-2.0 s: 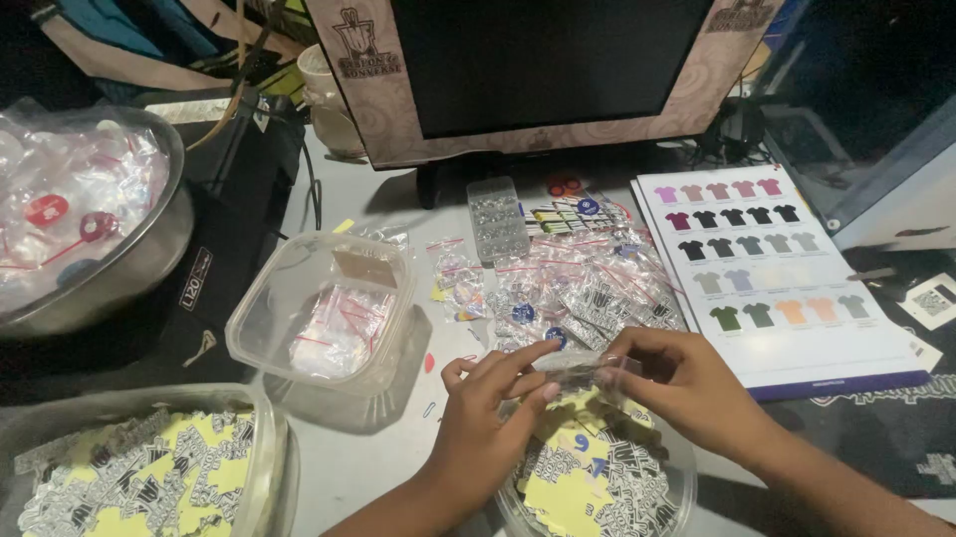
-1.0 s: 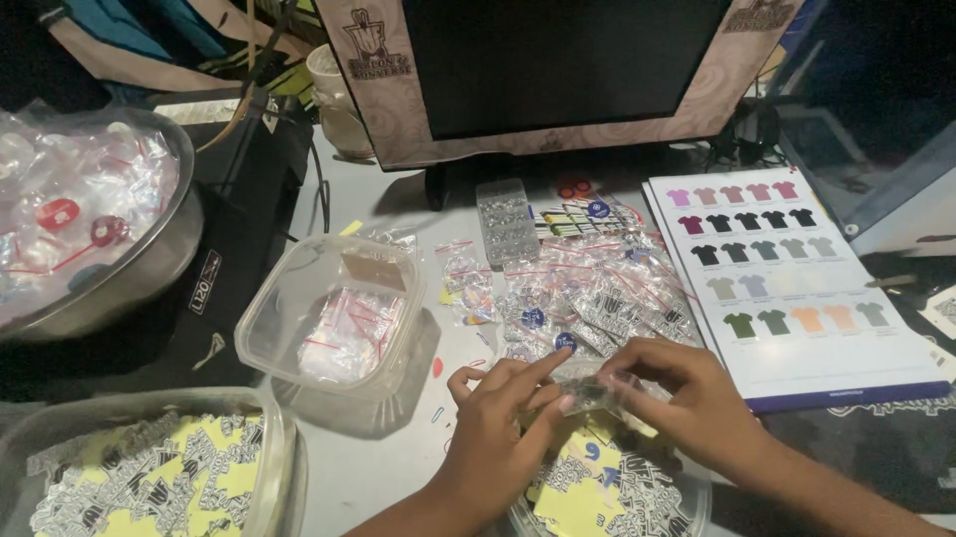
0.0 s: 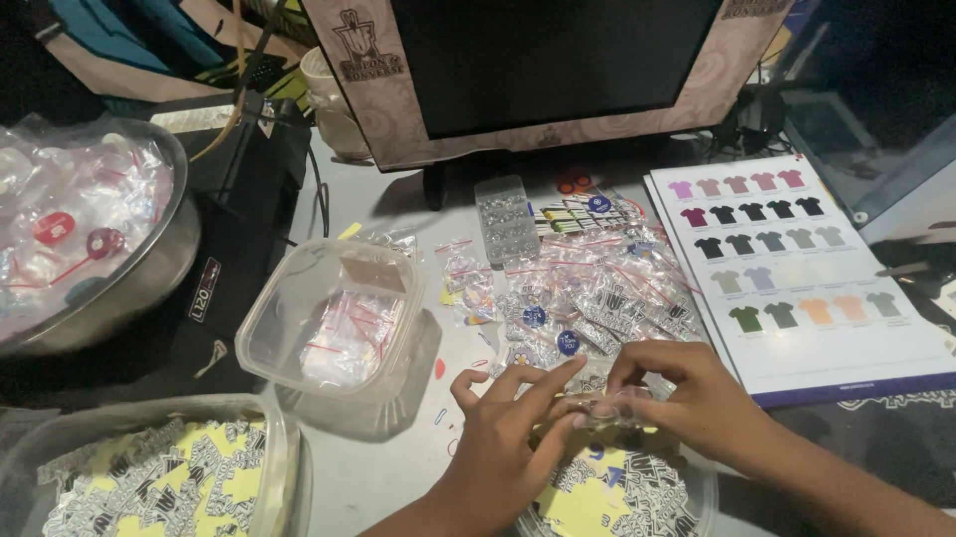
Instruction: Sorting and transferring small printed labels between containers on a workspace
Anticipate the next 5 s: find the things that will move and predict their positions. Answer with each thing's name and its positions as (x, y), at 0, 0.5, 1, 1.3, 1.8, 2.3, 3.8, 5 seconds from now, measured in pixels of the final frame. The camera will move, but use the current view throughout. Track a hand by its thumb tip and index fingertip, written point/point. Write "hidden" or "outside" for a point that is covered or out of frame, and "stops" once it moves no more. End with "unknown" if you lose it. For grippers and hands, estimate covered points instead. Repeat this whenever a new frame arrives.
small clear zip bag with printed labels: (603, 409) (593, 389) (597, 388) (580, 375) (632, 308) hidden hidden hidden
left hand: (577, 421)/(581, 362) (564, 401)/(560, 353) (568, 397)/(560, 377) (554, 382)/(545, 353) (527, 379)/(519, 345) (363, 453)/(341, 438) (317, 372)/(333, 354) (328, 370)/(325, 361)
right hand: (598, 407)/(611, 400) (612, 392)/(600, 394) (612, 382)/(602, 386) (618, 374)/(604, 363) (621, 313)/(621, 297) (627, 314)/(628, 278) (629, 325)/(631, 296) (635, 325)/(637, 298)

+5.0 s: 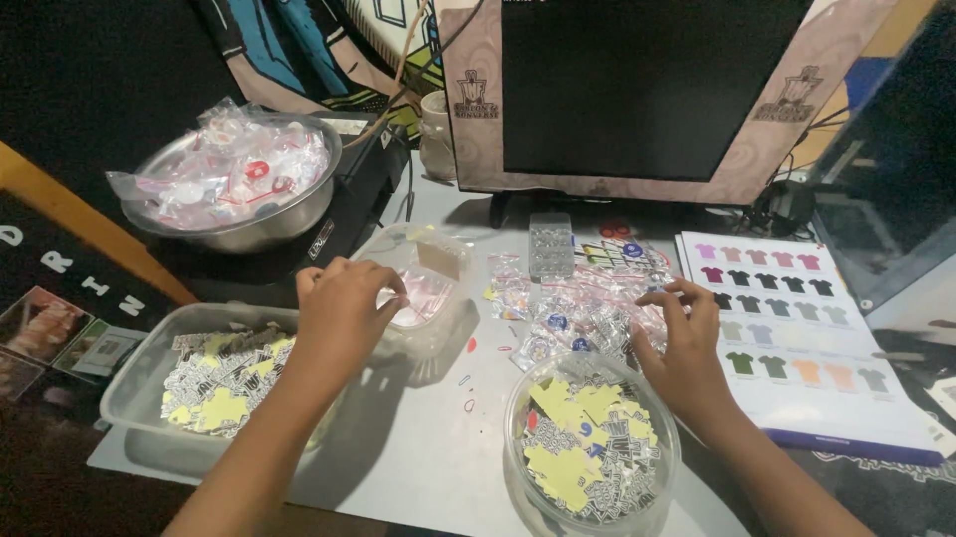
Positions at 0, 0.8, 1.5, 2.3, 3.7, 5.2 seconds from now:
small clear zip bag with red seal: (397, 303) (586, 314) (569, 317) (560, 321) (578, 303) (566, 307)
left hand: (398, 306)/(398, 298) (585, 306)/(589, 301) (586, 341)/(583, 289) (582, 338)/(566, 304) (563, 301)/(566, 298) (564, 324)/(562, 286)
right hand: (637, 331)/(641, 307) (573, 346)/(575, 284) (583, 334)/(581, 313) (592, 341)/(570, 319) (606, 301)/(608, 299) (606, 311)/(595, 308)

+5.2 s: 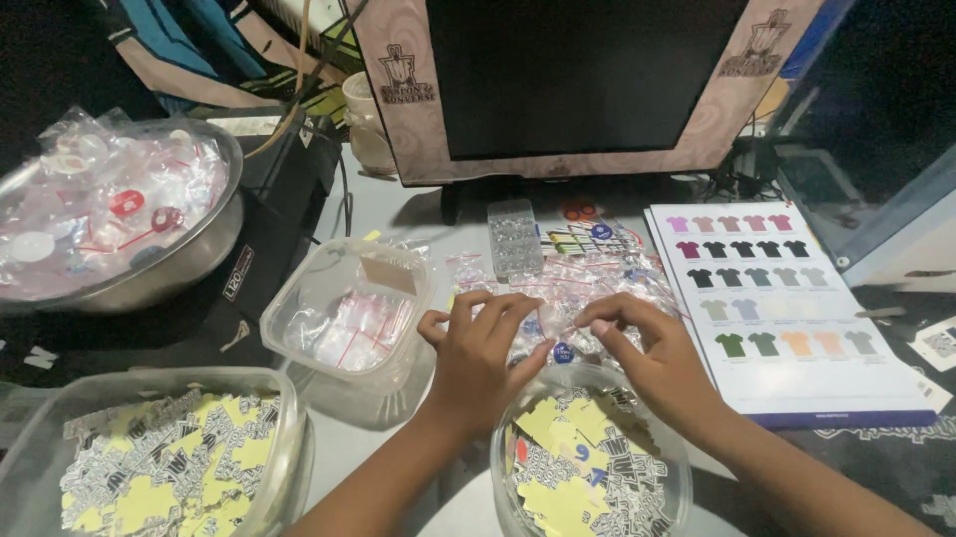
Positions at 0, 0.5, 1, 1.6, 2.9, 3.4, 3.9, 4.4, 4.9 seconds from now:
small clear zip bag with red seal: (544, 325) (532, 328) (536, 325) (549, 335) (561, 350) (569, 358) (575, 370) (526, 318) (522, 318)
left hand: (543, 344)/(536, 303) (553, 346)/(540, 312) (557, 352)/(546, 300) (562, 350)/(558, 307) (572, 361)/(570, 325) (582, 376)/(583, 340) (591, 380)/(595, 340) (552, 336)/(536, 292) (550, 334)/(530, 286)
right hand: (591, 326)/(577, 323) (536, 453)/(569, 426) (584, 352)/(600, 341) (576, 350)/(585, 341) (572, 359)/(571, 341) (572, 357)/(567, 357) (578, 367)/(592, 368) (548, 437)/(555, 404) (569, 388)/(564, 391)

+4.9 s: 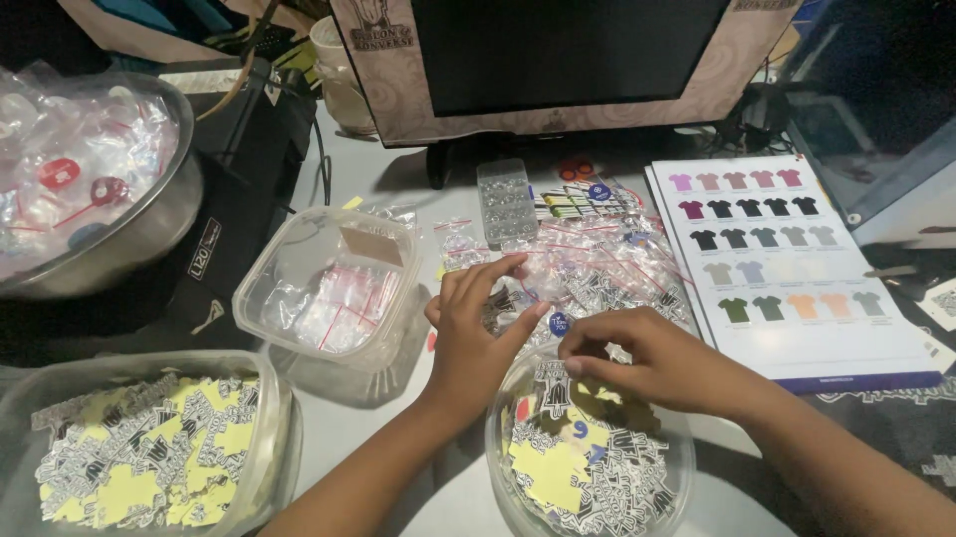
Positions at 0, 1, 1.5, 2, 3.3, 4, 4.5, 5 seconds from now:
small clear zip bag with red seal: (517, 292) (556, 314) (551, 313) (558, 321) (550, 311) (564, 336) stops
black-and-white printed label: (554, 388) (594, 320) (589, 298) (590, 314) stops
left hand: (547, 309)/(524, 257) (566, 337)/(568, 281) (561, 333)/(565, 282) (564, 334)/(569, 286) (559, 329)/(556, 280) (572, 344)/(572, 300) (577, 347)/(575, 301) (580, 346)/(571, 300)
right hand: (568, 366)/(563, 369) (594, 315)/(599, 299) (585, 326)/(585, 270) (575, 324)/(591, 295) (595, 304)/(589, 264) (576, 330)/(567, 302) (569, 318)/(591, 330) (573, 333)/(561, 326)

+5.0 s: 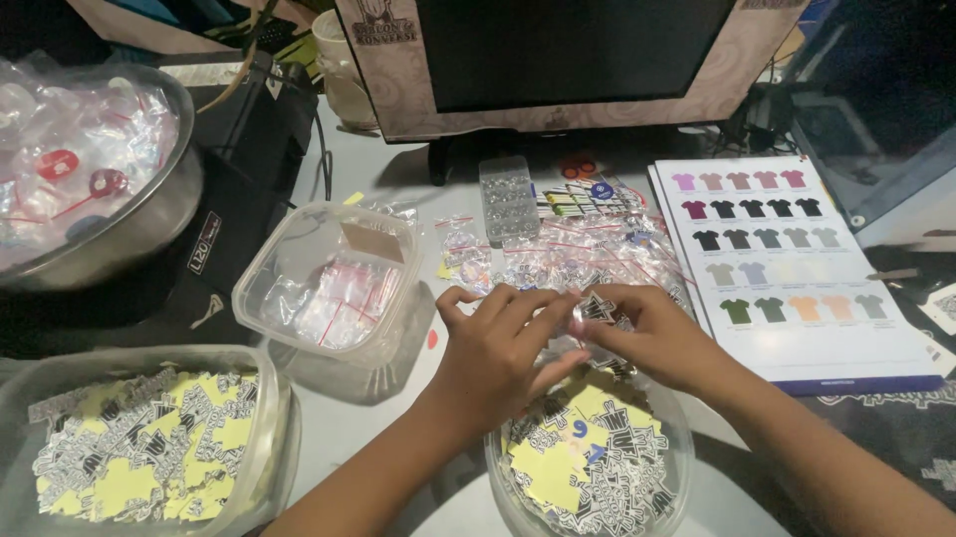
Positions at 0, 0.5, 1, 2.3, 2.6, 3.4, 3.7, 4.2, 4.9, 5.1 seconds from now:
small clear zip bag with red seal: (565, 334) (560, 321) (557, 317) stops
black-and-white printed label: (596, 309) (572, 314) (562, 316) (560, 309) (559, 309) (554, 311) (554, 314) (555, 310) (556, 317) (557, 308)
left hand: (581, 345)/(572, 298) (551, 325)/(554, 309) (546, 312)/(544, 300) (532, 309)/(539, 264) (532, 305)/(538, 261) (533, 301)/(530, 293) (536, 302)/(531, 294) (539, 303)/(535, 296) (542, 304)/(543, 292) (541, 304)/(546, 285)
right hand: (574, 332)/(561, 324) (568, 333)/(592, 324) (579, 326)/(579, 314) (585, 317)/(587, 299) (578, 320)/(586, 310) (577, 323)/(574, 311) (575, 329)/(572, 310) (580, 324)/(579, 310) (579, 331)/(579, 318) (580, 315)/(581, 306)

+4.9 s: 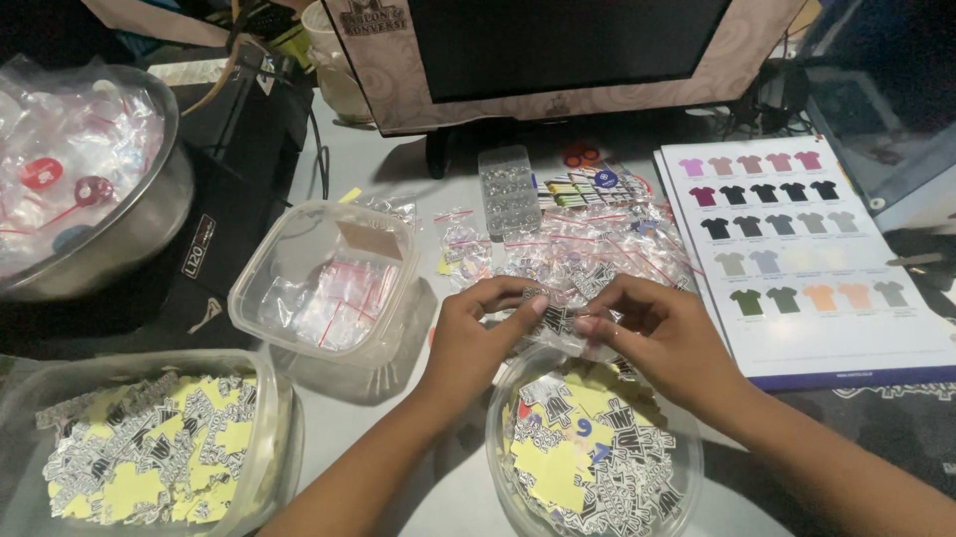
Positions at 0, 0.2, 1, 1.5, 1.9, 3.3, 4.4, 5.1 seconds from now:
small clear zip bag with red seal: (562, 318) (561, 310) (579, 335) (565, 337) (493, 313) (479, 328) (508, 410) (511, 415)
black-and-white printed label: hidden hidden hidden hidden hidden hidden (535, 368) (557, 405)
left hand: (543, 303)/(544, 291) (541, 303)/(547, 283) (591, 365)/(590, 300) (584, 358)/(564, 309) (504, 318)/(501, 289) (487, 343)/(491, 298) (544, 429)/(495, 383) (542, 417)/(504, 384)
right hand: (582, 330)/(581, 317) (583, 314)/(584, 304) (587, 330)/(584, 307) (579, 330)/(576, 319) (551, 446)/(549, 403) (580, 343)/(572, 346) (559, 393)/(551, 364) (561, 410)/(575, 412)

